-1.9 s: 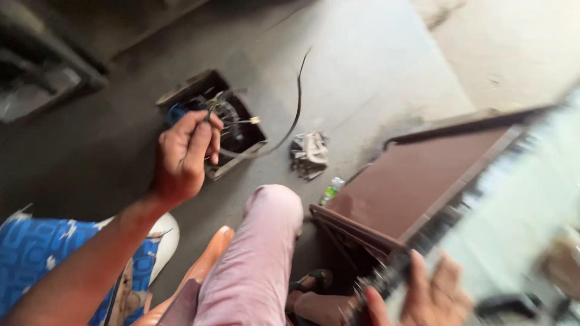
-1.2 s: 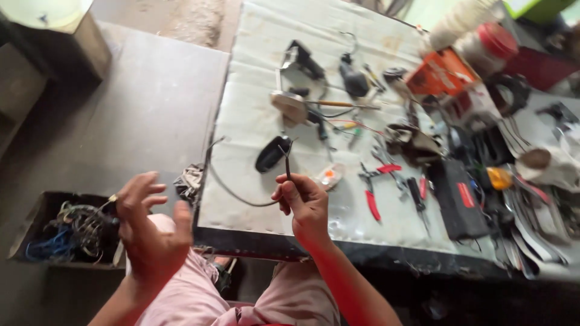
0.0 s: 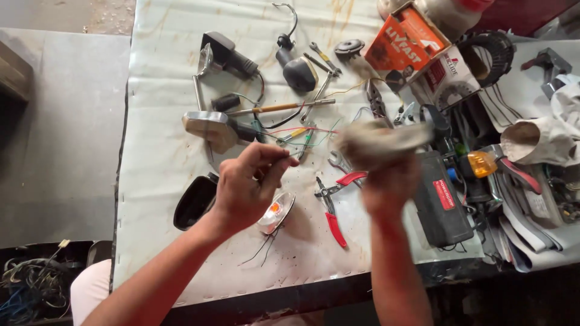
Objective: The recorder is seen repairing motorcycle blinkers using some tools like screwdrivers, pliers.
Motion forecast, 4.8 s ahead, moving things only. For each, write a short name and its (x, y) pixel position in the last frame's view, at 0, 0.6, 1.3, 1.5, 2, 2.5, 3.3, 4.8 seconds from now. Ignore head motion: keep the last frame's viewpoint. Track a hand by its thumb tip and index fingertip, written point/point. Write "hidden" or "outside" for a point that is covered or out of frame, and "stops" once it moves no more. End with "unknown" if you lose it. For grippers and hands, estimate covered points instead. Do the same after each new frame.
black sleeved wire: (212, 158) (195, 155) (147, 149) (160, 140) (269, 209) (267, 208) (281, 167) (276, 190)
olive cloth rag: (381, 143) (384, 156) (345, 166) (412, 155) (402, 148) stops
left hand: (286, 159)/(282, 153) (284, 179)/(284, 178) (261, 166)/(265, 163) (263, 159)/(261, 158) (287, 189)/(286, 184) (259, 172)/(266, 165) (155, 122)/(164, 125) (213, 148)/(215, 146)
right hand: (387, 154)/(389, 136) (404, 152)/(403, 143) (366, 167)/(365, 163) (440, 140)/(450, 137) (283, 208)/(302, 160) (266, 218)/(268, 197) (314, 178)/(315, 169) (269, 212)/(283, 184)

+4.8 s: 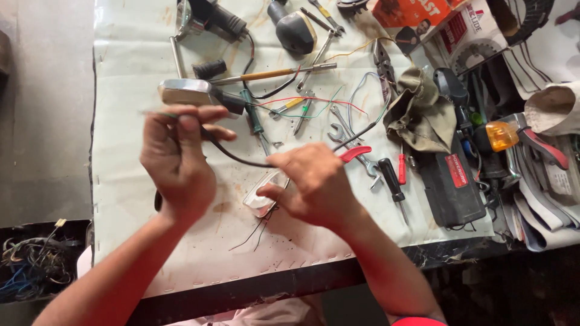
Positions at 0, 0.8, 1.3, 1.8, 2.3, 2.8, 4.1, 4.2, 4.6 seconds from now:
black sleeved wire: (267, 165) (303, 149) (289, 159) (349, 113) (337, 111) (326, 115) (308, 200) (309, 203) (292, 220)
clear blinker lamp with orange bulb: (266, 195) (266, 195) (266, 195) (266, 195) (256, 175) (255, 192) (223, 192) stops
left hand: (188, 117)/(192, 115) (267, 167)/(263, 151) (270, 153)/(261, 146) (259, 208)/(291, 201) (279, 190)/(267, 177) (270, 158)/(258, 162) (257, 151)/(256, 148) (256, 149)/(254, 144) (258, 142)/(255, 139)
right hand: (259, 190)/(275, 158) (294, 150)/(293, 137) (282, 161)/(283, 147) (345, 111)/(350, 98) (335, 112)/(338, 102) (324, 120)/(326, 110) (292, 170)/(284, 161) (291, 172)/(283, 160) (276, 182)/(267, 170)

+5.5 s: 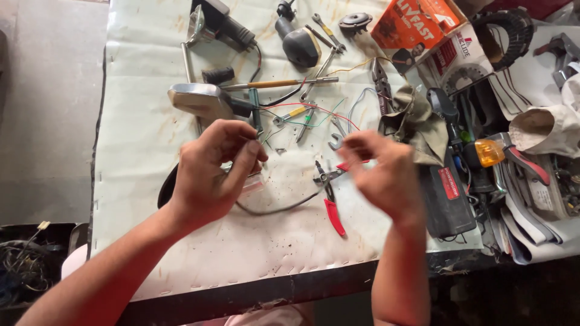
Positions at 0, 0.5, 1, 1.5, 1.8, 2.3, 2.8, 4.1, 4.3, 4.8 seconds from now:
black sleeved wire: (256, 213) (223, 252) (248, 240) (256, 223) (247, 241) (215, 255) (206, 263) (254, 272) (256, 274) (222, 262)
red-handled wire stripper: (328, 186) (327, 188) (341, 155) (337, 154) (316, 190) (300, 192) (291, 191) (295, 198) (295, 199) (421, 157)
left hand: (257, 146)/(256, 139) (271, 160)/(271, 153) (262, 147)/(261, 140) (271, 158)/(265, 148) (278, 173)/(274, 165) (278, 173)/(284, 171) (279, 174)/(287, 174) (278, 170)/(279, 172) (284, 175)/(285, 174) (217, 154)/(227, 154)
right hand: (337, 155)/(339, 146) (352, 182)/(352, 172) (338, 189)/(352, 182) (331, 194)/(335, 127) (320, 196)/(306, 153) (305, 199)/(287, 153) (302, 199)/(288, 156) (285, 207)/(282, 167) (289, 213)/(286, 169) (353, 215)/(363, 173)

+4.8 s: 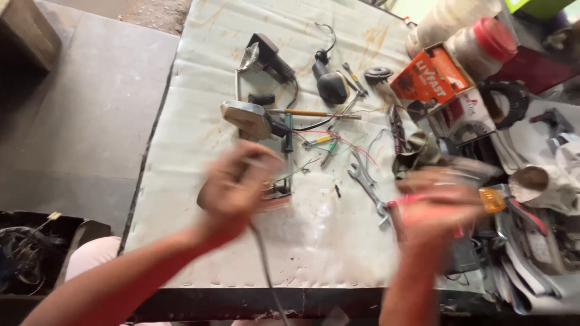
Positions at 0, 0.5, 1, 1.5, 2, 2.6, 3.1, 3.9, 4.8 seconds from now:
black sleeved wire: (263, 258) (242, 263) (260, 264) (241, 267) (241, 267) (239, 267) (221, 269) (253, 271) (299, 274)
red-handled wire stripper: (435, 188) (402, 201) (334, 217) (317, 228) (317, 228) (315, 227) (337, 230) (379, 188) (364, 191)
left hand: (273, 168)/(278, 170) (276, 186)/(283, 194) (295, 204)/(292, 203) (298, 210)/(308, 197) (296, 213)/(310, 199) (299, 214)/(300, 208) (291, 215)/(272, 223) (299, 213)/(305, 219) (301, 215)/(304, 209)
right hand: (367, 241)/(380, 204) (382, 214)/(396, 173) (329, 233)/(314, 196) (320, 239)/(299, 202) (319, 235)/(300, 200) (317, 233)/(299, 204) (349, 230)/(345, 202) (367, 187)/(377, 168) (316, 225)/(310, 226)

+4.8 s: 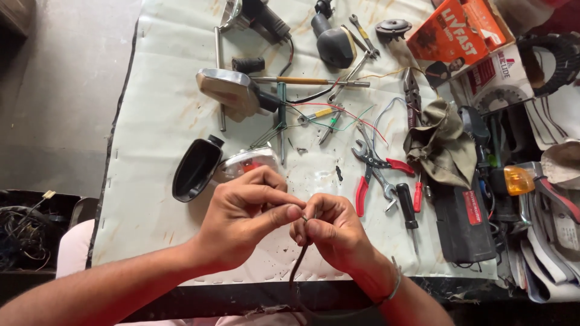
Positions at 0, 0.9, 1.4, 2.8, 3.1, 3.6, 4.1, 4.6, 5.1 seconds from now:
black sleeved wire: (293, 285) (347, 293) (343, 304) (346, 299) (335, 300) (339, 271) (338, 251) (336, 257) (336, 258)
clear blinker lamp with orange bulb: (248, 165) (250, 196) (280, 198) (242, 199) (263, 221) (274, 206) (279, 171) (276, 174) (279, 189)
left hand: (295, 215)/(300, 206) (280, 156)/(276, 146) (307, 192)/(306, 178) (275, 153)/(278, 145) (292, 181)/(294, 170) (310, 180)/(306, 185) (308, 179)/(304, 185) (304, 179)/(303, 184) (286, 160)/(295, 142)
right hand: (314, 225)/(309, 223) (323, 185)/(313, 174) (325, 190)/(317, 185) (328, 177)/(319, 176) (335, 173)/(322, 166) (328, 173)/(321, 166) (322, 180)/(314, 174) stops

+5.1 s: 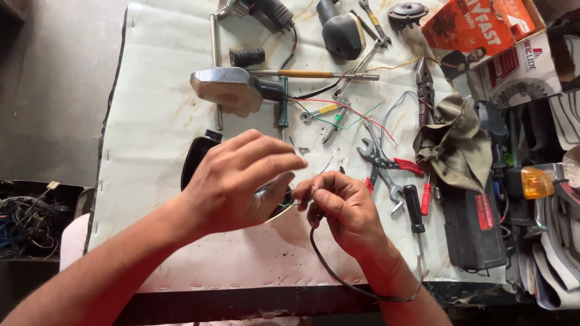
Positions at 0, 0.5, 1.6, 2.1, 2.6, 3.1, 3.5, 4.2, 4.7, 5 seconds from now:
black sleeved wire: (337, 278) (338, 278) (355, 269) (353, 270) (348, 279) (358, 271) (358, 279) (358, 272) (358, 266) (357, 266)
clear blinker lamp with orange bulb: (279, 205) hidden (281, 205) (273, 211) (265, 216) (271, 219) (267, 219) (271, 216) (281, 213) (278, 212)
left hand: (286, 178)/(296, 162) (291, 215)/(301, 204) (292, 186)/(290, 156) (291, 197)/(300, 186) (298, 187)/(287, 203) (281, 189)/(298, 178) (292, 183)/(290, 183) (297, 186)/(294, 184) (302, 186)/(297, 177) (302, 181)/(300, 190)
right hand: (323, 191)/(316, 191) (316, 200)/(307, 201) (308, 196)/(304, 190) (312, 192)/(307, 190) (306, 189)/(310, 185) (311, 184)/(309, 183) (307, 188)/(310, 186) (309, 186)/(309, 183) (316, 178)/(316, 178) (314, 180)/(314, 180)

